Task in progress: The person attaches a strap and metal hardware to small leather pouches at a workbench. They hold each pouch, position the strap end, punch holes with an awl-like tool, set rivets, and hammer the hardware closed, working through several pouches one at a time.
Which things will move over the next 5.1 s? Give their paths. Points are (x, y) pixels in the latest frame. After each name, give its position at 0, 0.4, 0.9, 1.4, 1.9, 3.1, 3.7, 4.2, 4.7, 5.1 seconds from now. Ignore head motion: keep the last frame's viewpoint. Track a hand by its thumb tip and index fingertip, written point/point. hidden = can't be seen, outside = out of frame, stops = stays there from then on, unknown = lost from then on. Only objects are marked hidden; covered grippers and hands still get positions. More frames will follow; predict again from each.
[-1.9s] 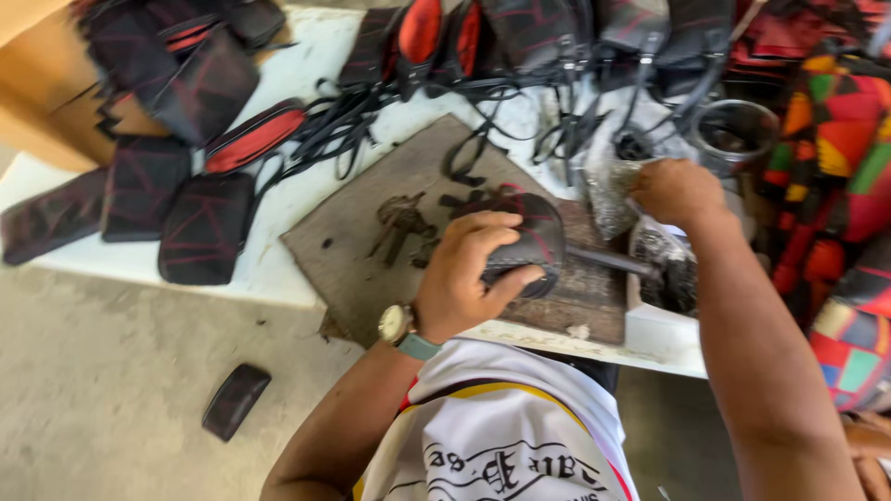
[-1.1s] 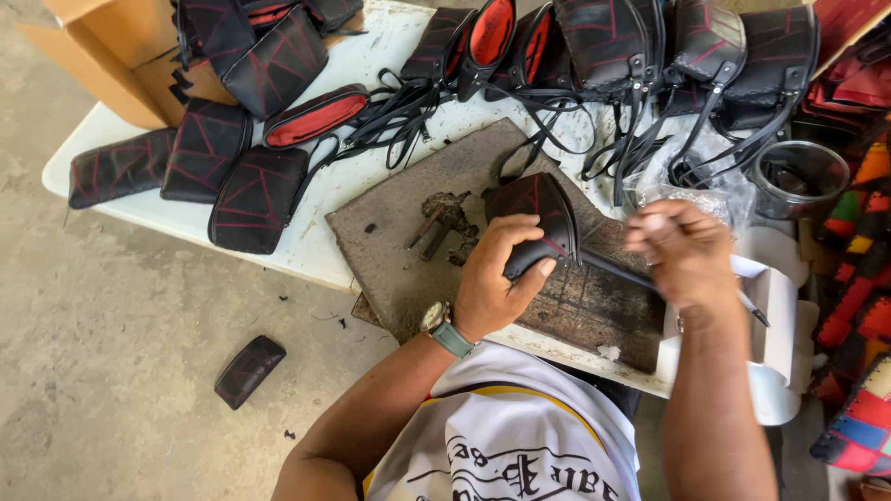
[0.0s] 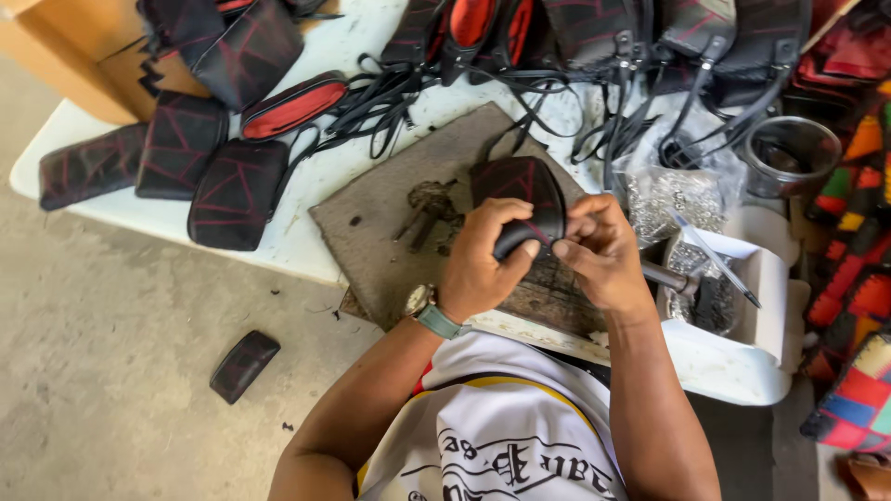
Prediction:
black leather pouch with red stitching: (521, 202) (512, 214) (423, 217) (418, 200) stops
black wrist strap with metal ring: hidden hidden hidden (408, 66) (431, 250) (491, 288) (493, 277) (506, 281) (480, 291) (505, 281)
small black leather tab: hidden hidden (490, 190) (490, 190) (486, 176) (551, 235) (555, 248) (574, 248) (582, 242) (588, 237)
left hand: (534, 244)/(526, 209) (426, 109)/(435, 98) (425, 127)/(428, 119) (398, 10)/(377, 17) (437, 192)/(430, 179) (498, 237)/(515, 225) (497, 230)/(511, 219) (514, 241)/(533, 226) (529, 256)/(538, 246) (518, 233)/(531, 219)
right hand: (554, 248)/(571, 213) (550, 257)/(562, 223) (468, 270)/(455, 246) (563, 218)/(563, 210) (497, 183)/(486, 167) (565, 248)/(566, 238) (541, 259)/(556, 242) (565, 253)/(567, 244) (559, 263)/(545, 243) (572, 245)/(581, 232)

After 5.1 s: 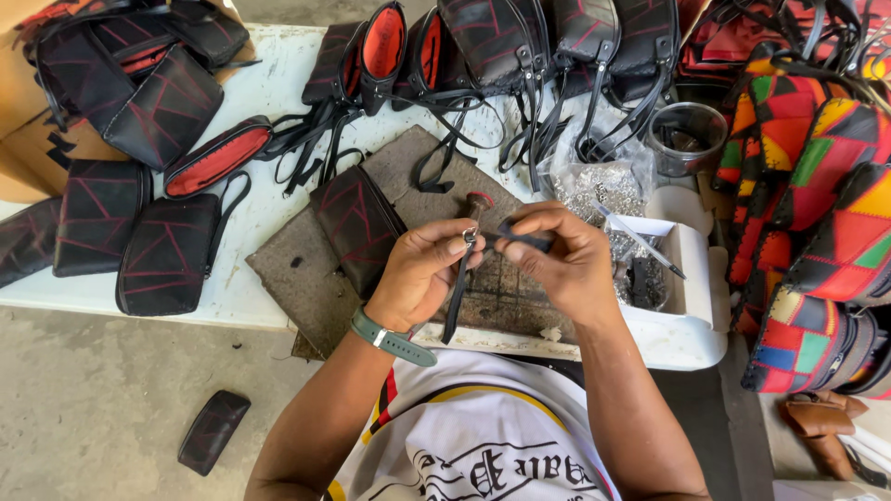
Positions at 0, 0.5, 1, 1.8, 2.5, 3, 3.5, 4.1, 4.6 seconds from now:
black wrist strap with metal ring: (457, 292) (459, 304) (450, 319) (460, 321) (470, 344) (462, 343) (470, 342) (498, 328) (521, 312)
small black leather tab: (518, 237) (492, 257) (493, 280) (503, 277) (507, 297) (504, 287) (511, 283) (521, 283) (537, 286)
left hand: (460, 244)/(470, 228) (470, 263)/(481, 248) (479, 281)/(488, 265) (495, 286)/(498, 271) (497, 305)/(499, 292) (500, 293)/(498, 284) (511, 294)/(508, 284) (520, 301)/(523, 276) (529, 302)/(534, 274)
right hand: (510, 246)/(515, 232) (501, 275)/(501, 261) (504, 292)/(505, 280) (510, 288)/(513, 280) (511, 299)/(519, 301) (506, 288)/(513, 290) (518, 290)/(521, 286) (535, 302)/(545, 296) (545, 302)/(557, 283)

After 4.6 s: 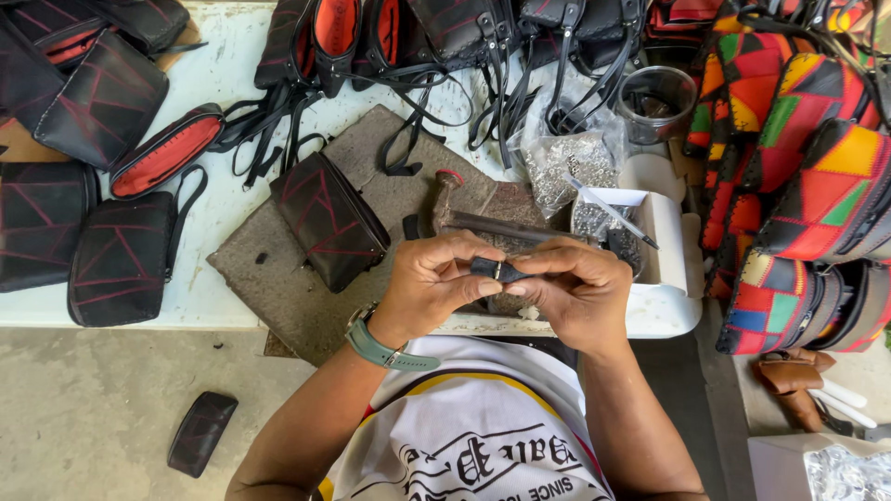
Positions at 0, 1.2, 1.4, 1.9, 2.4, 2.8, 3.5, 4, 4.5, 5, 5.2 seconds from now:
black leather pouch with red stitching: (329, 218) (329, 218) (309, 193) (416, 200) (431, 197) (430, 201) (414, 210) (414, 207) stops
black wrist strap with metal ring: (484, 295) (506, 292) (506, 283) (463, 298) (464, 303) (465, 309) (474, 320) (471, 326) (468, 325) (466, 322) (475, 319)
small black leather tab: (496, 270) (544, 253) (543, 248) (461, 240) (446, 242) (448, 248) (451, 264) (449, 267) (448, 266) (446, 258) (448, 255)
left hand: (492, 285)/(497, 256) (425, 254)/(422, 237) (391, 247)/(381, 251) (395, 222)/(395, 250) (430, 233)/(418, 257) (440, 244)/(438, 251) (444, 262)/(448, 255) (442, 263)/(444, 260) (444, 266)/(445, 256) (441, 255)/(443, 248) (441, 255)/(442, 249)
right hand: (508, 284)/(520, 263) (539, 261)/(527, 244) (536, 258)/(529, 244) (466, 252)/(470, 239) (454, 256)/(456, 243) (452, 262)/(455, 248) (462, 264)/(465, 251) (460, 267)/(463, 255) (462, 264)/(461, 251) (458, 257)/(460, 242) (456, 252)/(461, 240)

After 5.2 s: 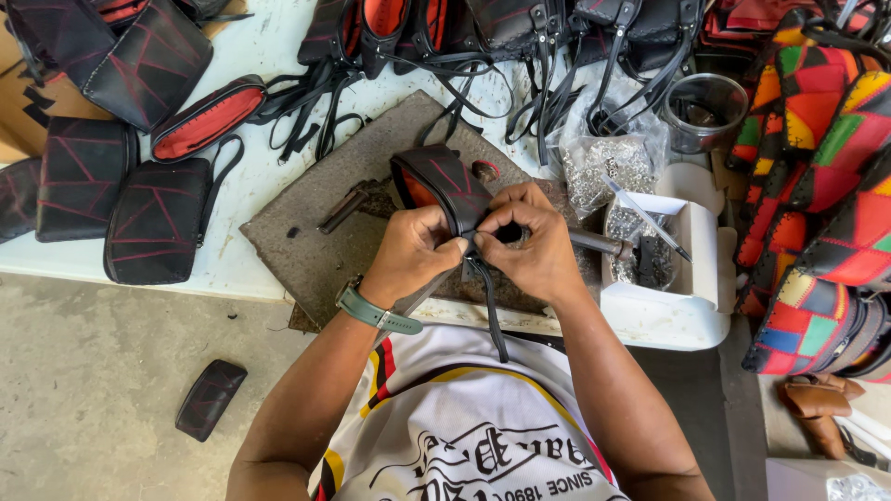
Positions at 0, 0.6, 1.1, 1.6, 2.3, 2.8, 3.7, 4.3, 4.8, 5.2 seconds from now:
black leather pouch with red stitching: (440, 188) (442, 188) (446, 201) (459, 189) (467, 186) (480, 154) (481, 156) (477, 171) (486, 171) (517, 198)
black wrist strap with metal ring: (491, 312) (481, 321) (464, 318) (483, 293) (494, 288) (532, 291) (541, 292) (553, 298) (510, 342) (491, 342)
small black leather tab: (471, 245) (454, 256) (441, 266) (458, 237) (471, 233) (521, 238) hidden hidden hidden hidden
left hand: (463, 245)/(465, 239) (457, 239)/(457, 234) (438, 240)/(447, 225) (447, 207)/(455, 198) (461, 204)/(471, 191) (511, 233)/(511, 216) (526, 252)/(530, 234) (526, 262)/(536, 245) (505, 292)/(509, 271) (483, 297)/(488, 258)
right hand: (479, 243)/(485, 231) (472, 244)/(484, 233) (602, 244)/(610, 232) (643, 238)/(651, 250) (636, 224)/(636, 214) (532, 244)/(534, 229) (540, 249)/(569, 228) (543, 260)/(577, 219) (542, 285)/(519, 244) (506, 305)/(500, 276)

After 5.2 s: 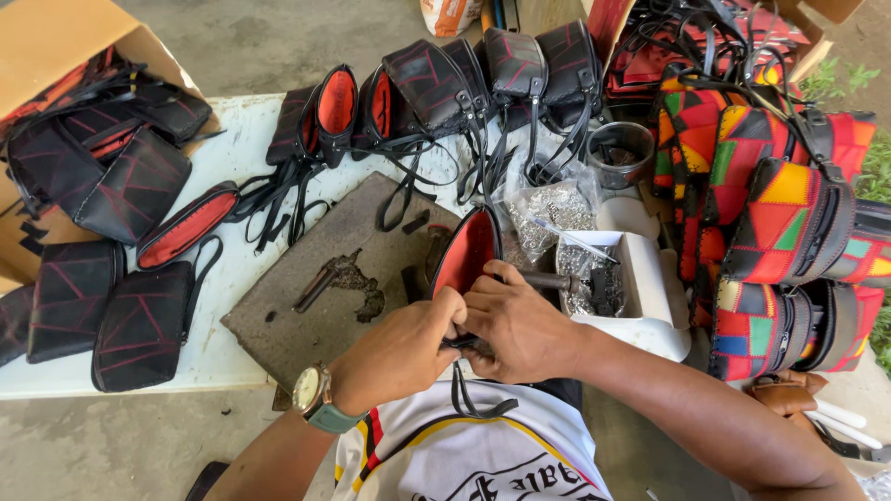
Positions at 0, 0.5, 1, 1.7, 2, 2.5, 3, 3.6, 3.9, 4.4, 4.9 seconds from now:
black leather pouch with red stitching: (466, 257) (469, 270) (470, 279) (464, 251) (475, 249) (476, 246) (482, 242) (466, 269) (476, 363) (447, 415) (414, 480)
black wrist strap with metal ring: (471, 397) (488, 403) (483, 410) (485, 393) (540, 347) (479, 355) (477, 370) (491, 399) (420, 457) (391, 494) (336, 497)
small black leather tab: hidden hidden hidden hidden (452, 289) (472, 285) (477, 282) (473, 290) (471, 327) (466, 398) (443, 437)
gray square work board: (348, 283) (348, 283) (348, 283) (348, 283) (348, 283) (348, 283) (348, 283) (348, 283) (348, 283) (350, 306) (369, 276)
left hand: (457, 353)/(454, 316) (458, 371)/(450, 329) (448, 377)/(439, 332) (468, 328)/(457, 326) (447, 264)/(446, 272) (463, 283)/(469, 284) (466, 281)/(480, 269) (458, 284)/(475, 280) (463, 349)/(470, 360) (394, 374)/(386, 351) (338, 349)/(337, 323)
right hand: (480, 358)/(469, 330) (463, 368)/(459, 355) (454, 376)/(453, 361) (485, 323)/(478, 280) (499, 308)/(512, 245) (502, 302)/(501, 267) (510, 301)/(509, 264) (496, 317)/(499, 277) (549, 414)/(504, 413) (511, 480)/(474, 453) outside/(447, 497)

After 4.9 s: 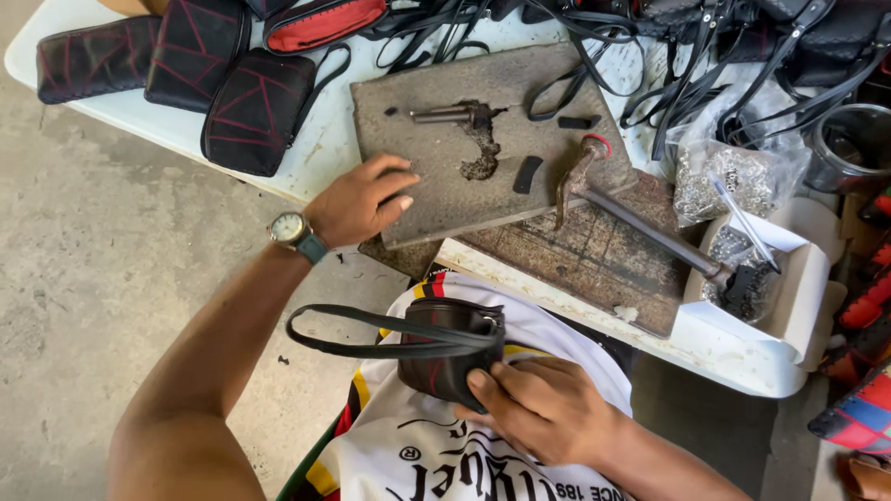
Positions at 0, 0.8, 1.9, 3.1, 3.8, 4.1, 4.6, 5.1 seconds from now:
black leather pouch with red stitching: (448, 351) (420, 348) (429, 304) (438, 301) (450, 289) (451, 296) (433, 306) (450, 337)
black wrist strap with metal ring: (376, 331) (362, 340) hidden hidden hidden hidden hidden (424, 293)
small black leather tab: (490, 328) (444, 328) hidden hidden hidden hidden hidden hidden
gray square work board: (484, 143) (509, 157) stops
claw hammer with metal handle: (638, 223) (638, 223) (638, 223) (634, 214) (791, 242) (663, 217) (658, 247) (658, 247)
short cylindrical metal rivet setter: (440, 117) (471, 120) (416, 271) (442, 279) (445, 273) (452, 272) (434, 270) (474, 209)
left hand: (406, 207)/(414, 182) (451, 110)/(461, 102) (431, 284)/(425, 268) (445, 282)/(443, 260) (458, 272)/(451, 257) (455, 274)/(442, 264) (426, 280)/(429, 268) (435, 230)/(429, 216)
right hand: (463, 414)/(476, 378) (438, 408)/(428, 375) (430, 359)/(410, 334) (632, 222)/(649, 207) (633, 276)/(632, 238) (661, 233)/(673, 201) (456, 358)/(450, 324) (482, 374)/(478, 341)

